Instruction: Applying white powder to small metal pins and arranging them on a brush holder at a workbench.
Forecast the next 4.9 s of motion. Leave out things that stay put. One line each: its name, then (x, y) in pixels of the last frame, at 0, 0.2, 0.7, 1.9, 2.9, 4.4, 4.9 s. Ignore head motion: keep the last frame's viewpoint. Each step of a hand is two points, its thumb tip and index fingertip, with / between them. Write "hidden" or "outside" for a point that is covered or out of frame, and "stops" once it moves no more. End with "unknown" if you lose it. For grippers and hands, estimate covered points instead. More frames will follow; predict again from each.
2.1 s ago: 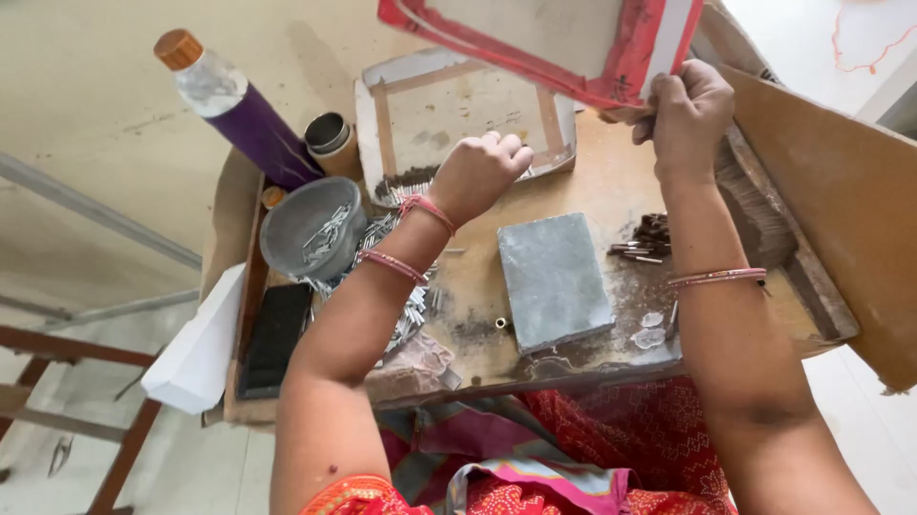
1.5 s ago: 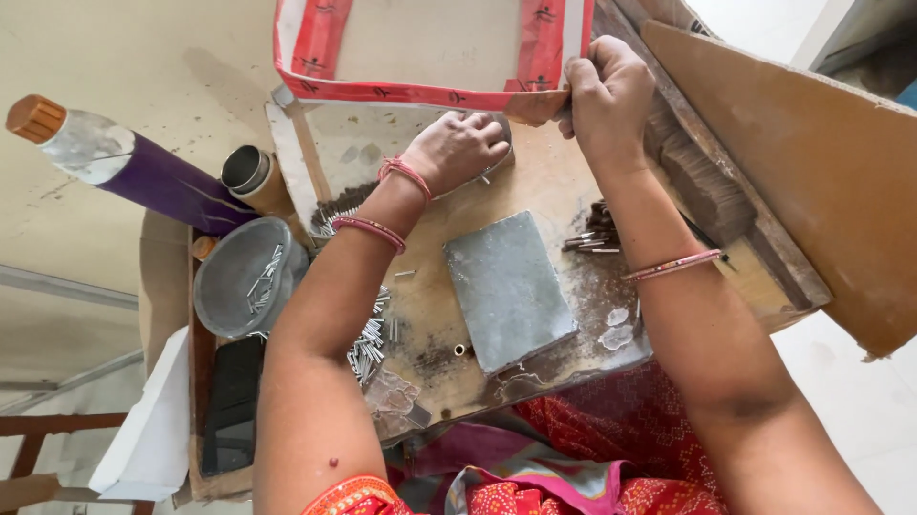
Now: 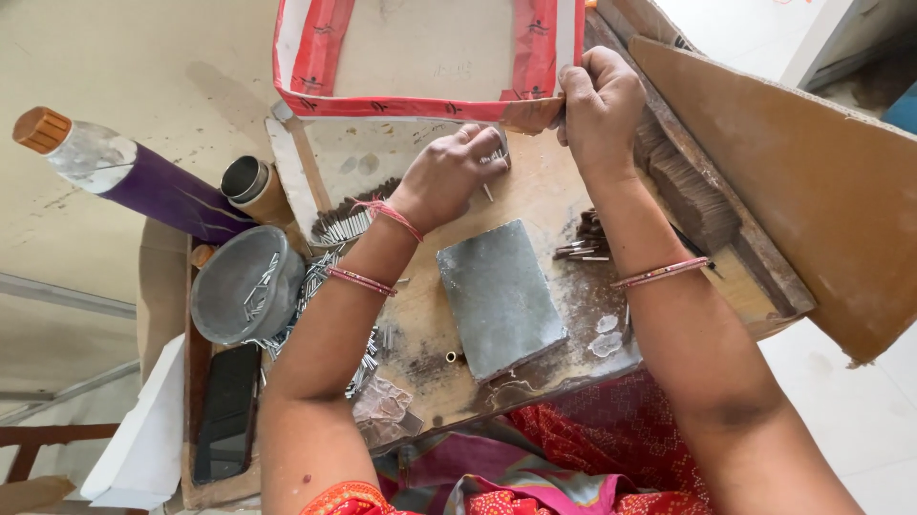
red-edged cardboard tray: (428, 47) (430, 48) (434, 42) (416, 89) (378, 258) stops
bunch of metal pins with brown bristles: (586, 242) (586, 242) (586, 242) (586, 242) (586, 242) (610, 340) (602, 344)
left hand: (474, 181)/(501, 169) (493, 191)/(495, 186) (468, 147)/(492, 139) (397, 249)/(406, 204) (481, 438)/(487, 435) (591, 362)/(587, 331) (586, 366)/(580, 326)
right hand: (571, 65)/(565, 84) (572, 67)/(566, 86) (578, 62)/(573, 86) (543, 96)/(536, 107) (616, 305)/(614, 295) (643, 320)/(640, 314) (618, 341)/(619, 335)

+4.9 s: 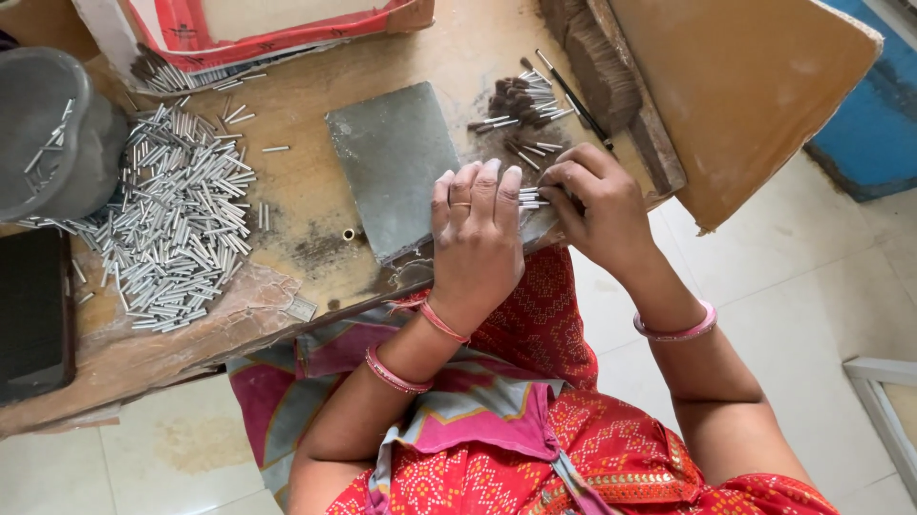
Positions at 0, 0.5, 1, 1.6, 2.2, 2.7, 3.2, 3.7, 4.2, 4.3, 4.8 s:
bunch of metal pins with brown bristles: (524, 197) (531, 206) stops
left hand: (513, 214)/(514, 165) (518, 222)/(524, 197) (516, 222)/(522, 197) (515, 220)/(523, 189) (515, 223)/(521, 187) (518, 222)/(523, 192) (518, 226)/(525, 191) (518, 226)/(525, 191) (523, 228)/(530, 193) (524, 229)/(532, 193) (518, 217)/(522, 159)
right hand: (545, 188)/(548, 180) (536, 182)/(545, 168) (563, 123)/(566, 119) (543, 163)/(537, 153) (557, 140)/(550, 133) (545, 156)/(546, 144) (563, 159)/(571, 148) (538, 152)/(542, 141) (532, 175)/(537, 141) (542, 169)/(545, 151) (570, 191)/(576, 176)

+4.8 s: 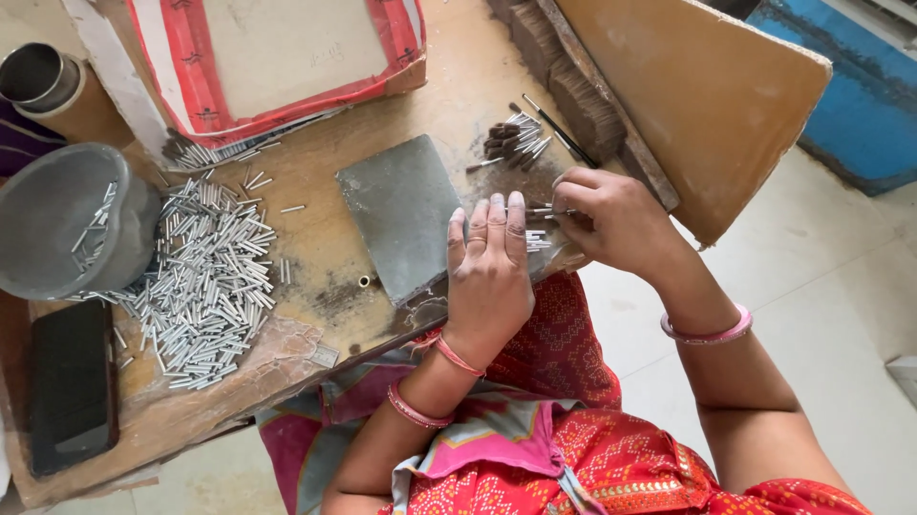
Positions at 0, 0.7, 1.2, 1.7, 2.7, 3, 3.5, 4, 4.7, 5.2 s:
left hand: (516, 253)/(513, 199) (527, 253)/(527, 229) (514, 257)/(522, 205) (522, 262)/(527, 233) (522, 263)/(527, 234) (522, 265)/(526, 236) (524, 265)/(527, 235) (523, 262)/(526, 217) stops
right hand: (563, 223)/(567, 210) (545, 220)/(549, 207) (564, 199)/(545, 172) (552, 169)/(537, 149) (539, 169)/(530, 161) (504, 170)/(506, 162) (509, 174)/(513, 168) (545, 217)/(536, 203) (558, 178)/(552, 170) (551, 196)/(546, 180)

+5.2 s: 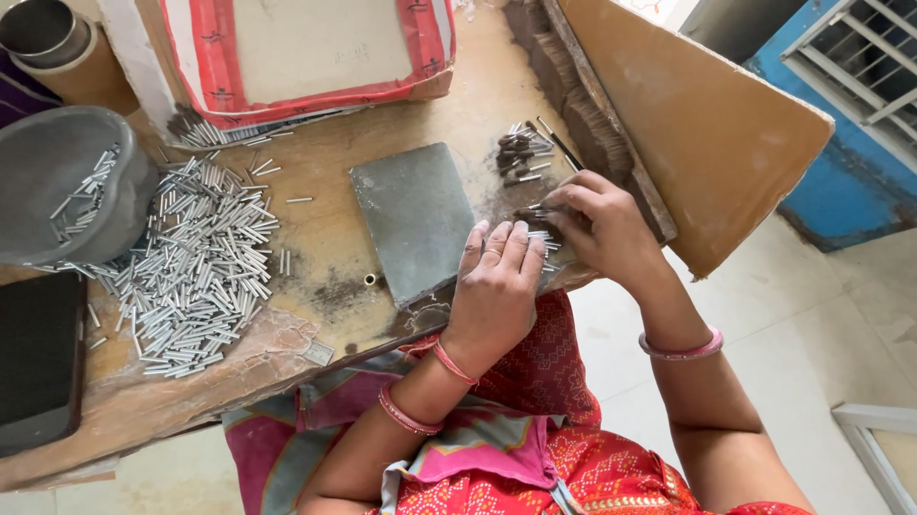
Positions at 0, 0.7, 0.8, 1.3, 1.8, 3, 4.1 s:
right hand: (555, 211)/(552, 195) (555, 221)/(549, 213) (555, 180)/(548, 170) (581, 198)/(568, 176) (562, 175)/(549, 167) (559, 172)/(548, 164) (542, 156)/(534, 146)

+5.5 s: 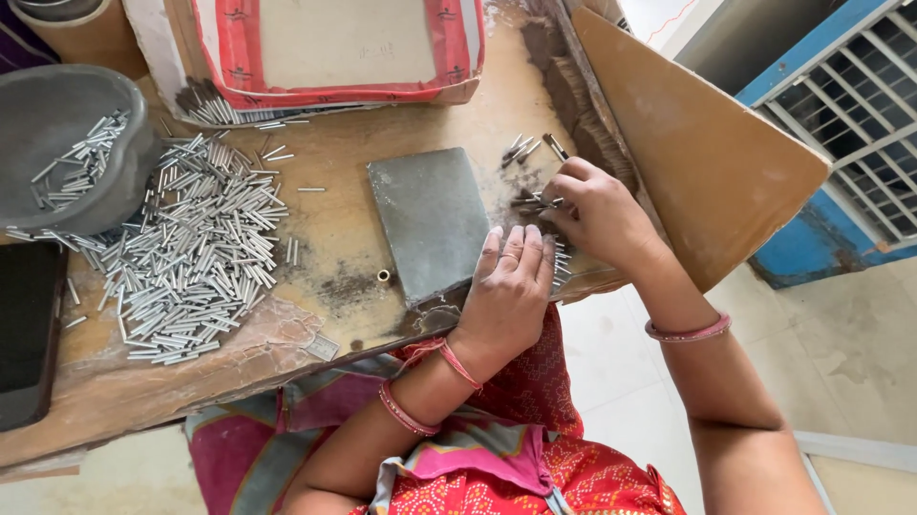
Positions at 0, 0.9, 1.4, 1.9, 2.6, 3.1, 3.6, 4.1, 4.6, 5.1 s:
right hand: (552, 216)/(551, 197) (554, 200)/(550, 188) (556, 226)/(555, 215) (556, 228)/(551, 218) (539, 149)/(537, 146) (559, 145)/(564, 145) (549, 166)/(551, 165) (582, 185)/(566, 176) (585, 182)/(573, 166) (576, 188)/(564, 175)

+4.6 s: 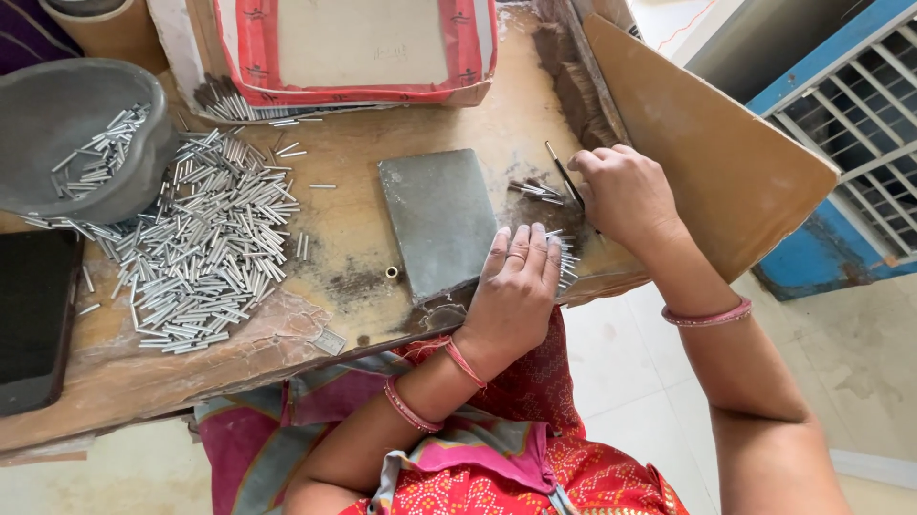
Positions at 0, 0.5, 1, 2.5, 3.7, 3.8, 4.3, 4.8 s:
bunch of metal pins with brown bristles: (563, 257) (562, 258) (565, 263) (580, 225) (559, 227) (559, 224) (557, 221) (553, 228)
left hand: (545, 283)/(548, 237) (547, 282)/(549, 236) (548, 277)/(555, 230) (584, 219)/(566, 179) (552, 268)/(560, 246) (556, 264)/(555, 246) (554, 264)/(555, 184) (555, 190)/(536, 161)
right hand: (587, 185)/(575, 169) (578, 191)/(566, 177) (552, 177)/(557, 171) (624, 210)/(594, 171) (582, 281)/(583, 266) (592, 262)/(599, 252) (550, 198)/(546, 172) (581, 169)/(558, 156)

